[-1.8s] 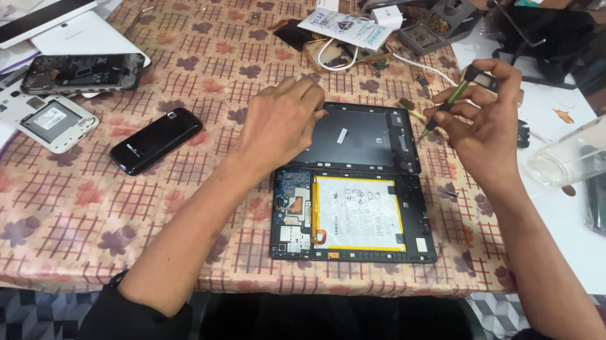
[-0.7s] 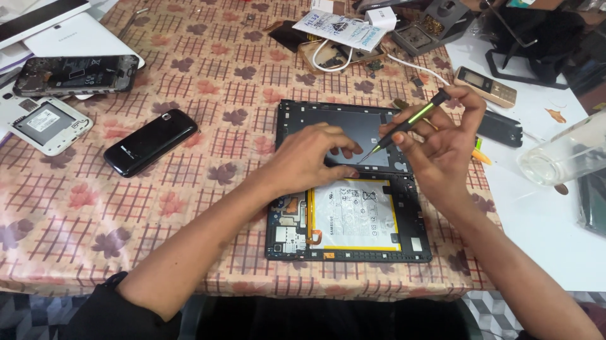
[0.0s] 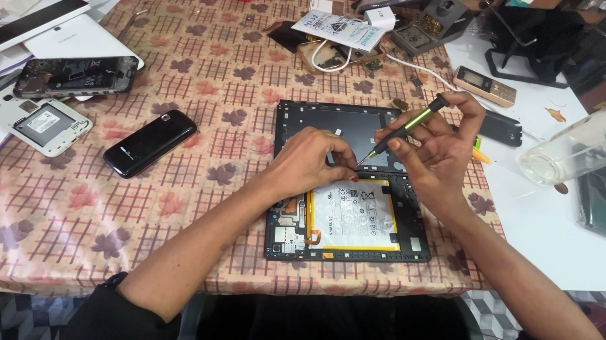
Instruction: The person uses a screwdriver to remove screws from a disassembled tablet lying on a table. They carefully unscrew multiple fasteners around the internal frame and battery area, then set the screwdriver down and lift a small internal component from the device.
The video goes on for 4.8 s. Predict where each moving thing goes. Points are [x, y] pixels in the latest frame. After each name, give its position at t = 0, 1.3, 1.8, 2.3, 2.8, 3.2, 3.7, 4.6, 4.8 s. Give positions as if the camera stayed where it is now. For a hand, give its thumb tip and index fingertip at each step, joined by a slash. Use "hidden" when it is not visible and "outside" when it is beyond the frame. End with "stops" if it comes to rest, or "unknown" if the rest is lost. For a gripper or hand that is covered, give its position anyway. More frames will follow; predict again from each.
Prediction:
black and green precision screwdriver: [402, 130] [399, 128] [325, 129] [334, 131] [323, 141] [305, 179] [310, 194] [314, 190] [313, 191]
left hand: [353, 180]/[350, 167] [327, 167]/[334, 152] [275, 175]/[282, 165] [263, 168]/[279, 166] [264, 171]/[277, 164] [288, 211]/[292, 192] [291, 214]/[301, 202] [289, 215]/[301, 193] [288, 216]/[301, 194]
right hand: [393, 141]/[443, 107] [390, 140]/[435, 103] [320, 145]/[348, 93] [328, 145]/[359, 96] [315, 161]/[340, 111] [299, 203]/[320, 148] [303, 221]/[320, 165] [305, 212]/[325, 160] [304, 213]/[322, 161]

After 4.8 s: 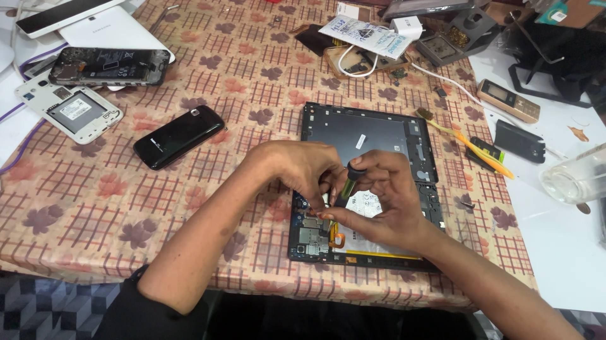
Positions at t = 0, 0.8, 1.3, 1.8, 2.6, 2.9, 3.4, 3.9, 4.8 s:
black and green precision screwdriver: [345, 193] [346, 204] [341, 207] [444, 129] [466, 156] stops
left hand: [312, 216]/[325, 196] [309, 216]/[319, 201] [311, 214]/[325, 206] [346, 185]/[347, 178] [402, 225]/[407, 193] [402, 228]/[406, 194] [402, 228]/[405, 194] [403, 231]/[413, 198] [406, 234]/[417, 195]
right hand: [332, 214]/[357, 164] [337, 226]/[366, 186] [345, 226]/[360, 185] [424, 135]/[480, 89] [451, 161]/[499, 126] [452, 160]/[502, 125] [450, 164]/[498, 131] [468, 169]/[501, 135] [469, 164]/[501, 130]

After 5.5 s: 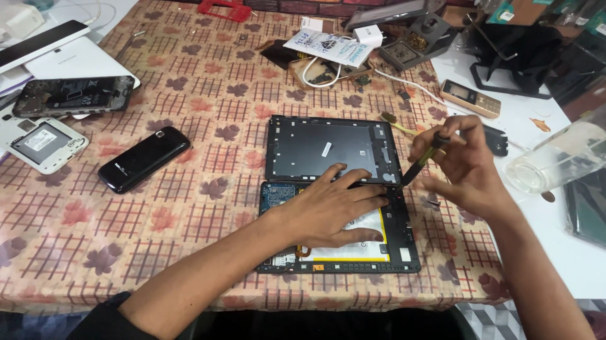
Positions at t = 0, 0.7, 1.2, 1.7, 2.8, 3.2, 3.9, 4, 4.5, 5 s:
black and green precision screwdriver: [421, 162] [423, 158] [407, 168] [436, 174] [433, 196] [427, 191] [427, 189] [428, 188] [433, 184] [428, 189]
left hand: [376, 236]/[382, 200] [369, 213]/[376, 191] [367, 210]/[364, 202] [344, 176]/[346, 168] [374, 253]/[386, 232] [376, 253]/[386, 232] [377, 252]/[385, 232] [378, 246]/[384, 229] [385, 230]/[389, 219] [391, 221]/[395, 217]
right hand: [420, 176]/[446, 131] [428, 161]/[457, 130] [410, 172]/[443, 142] [441, 178]/[465, 143] [448, 199]/[462, 174] [436, 199]/[456, 164] [435, 200]/[455, 163] [439, 194]/[454, 159] [448, 188]/[472, 152] [440, 193]/[459, 160]

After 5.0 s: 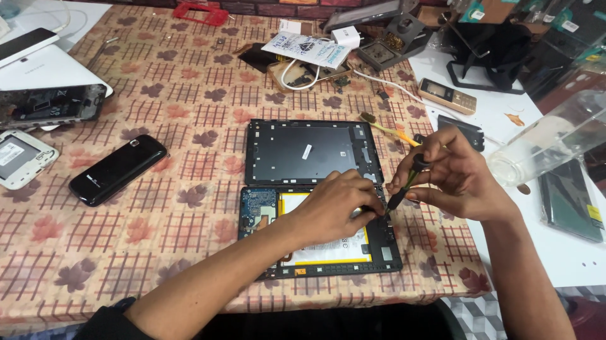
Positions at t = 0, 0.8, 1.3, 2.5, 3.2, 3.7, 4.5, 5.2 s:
black and green precision screwdriver: [404, 187] [404, 201] [426, 208] [411, 247] [405, 234] [400, 233] [401, 220] [434, 148]
left hand: [371, 220]/[376, 216] [343, 173]/[349, 167] [368, 208]/[374, 191] [369, 257]/[383, 236] [363, 263]/[374, 245] [364, 268]/[371, 253] [363, 271]/[368, 255] [366, 194]/[361, 183]
right hand: [417, 190]/[432, 157] [417, 202]/[434, 168] [430, 220]/[450, 173] [416, 263]/[434, 243] [410, 243]/[426, 218] [417, 255]/[428, 219] [406, 235]/[419, 201] [439, 151]/[482, 117]

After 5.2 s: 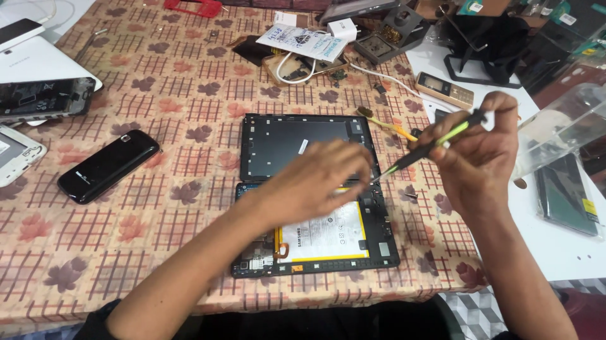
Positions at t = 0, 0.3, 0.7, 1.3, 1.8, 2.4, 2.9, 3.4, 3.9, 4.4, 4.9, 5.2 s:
black and green precision screwdriver: [433, 144] [406, 138] [386, 164] [387, 166] [386, 167] [388, 165] [386, 167] [403, 160] [440, 134] [419, 125] [417, 123] [388, 128]
long black plastic internal cover plate: [378, 225] [378, 225] [378, 225] [378, 225] [373, 225] [372, 225] [373, 224] [388, 212] [427, 185] [408, 191] stops
left hand: [364, 191]/[359, 180] [314, 149]/[319, 139] [361, 248]/[373, 159] [360, 264]/[369, 162] [360, 266]/[370, 164] [356, 263]/[365, 176] [356, 264]/[362, 178] [359, 268]/[371, 174] [262, 197]/[270, 170] [211, 164]/[224, 158] [220, 170]/[221, 168] [226, 165]/[227, 160]
right hand: [438, 147]/[482, 112] [409, 176]/[395, 129] [384, 174]/[370, 146] [387, 177]/[372, 146] [379, 177]/[368, 154] [371, 183]/[371, 151] [374, 193]/[368, 151] [393, 173]/[387, 138] [431, 141]/[431, 113] [410, 141]/[425, 98] [412, 131]/[428, 99] [384, 138]/[406, 97]

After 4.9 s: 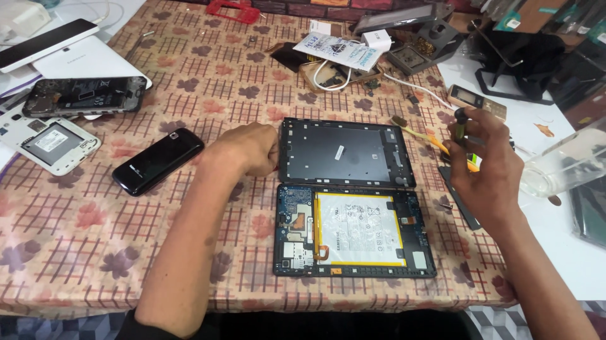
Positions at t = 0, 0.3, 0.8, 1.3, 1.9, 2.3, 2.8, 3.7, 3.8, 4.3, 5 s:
black and green precision screwdriver: [460, 134] [438, 137] [340, 154] [335, 164] [328, 165] [313, 174] [320, 168] [320, 169] [323, 170] [334, 158] [294, 145]
left hand: [261, 170]/[262, 168] [266, 166]/[268, 161] [273, 162]/[273, 162] [302, 163]/[300, 161] [297, 187]/[297, 178] [284, 186]/[284, 173] [281, 172]/[280, 162] [290, 187]/[306, 188] [290, 189]/[304, 191] [302, 204]/[299, 191] [267, 164]/[278, 158]
right hand: [453, 142]/[475, 111] [431, 147]/[460, 109] [333, 162]/[358, 115] [327, 177]/[359, 142] [318, 176]/[349, 144] [312, 187]/[318, 150] [324, 172]/[334, 142] [326, 180]/[337, 148] [320, 180]/[341, 143] [339, 164]/[366, 129] [296, 155]/[311, 118]

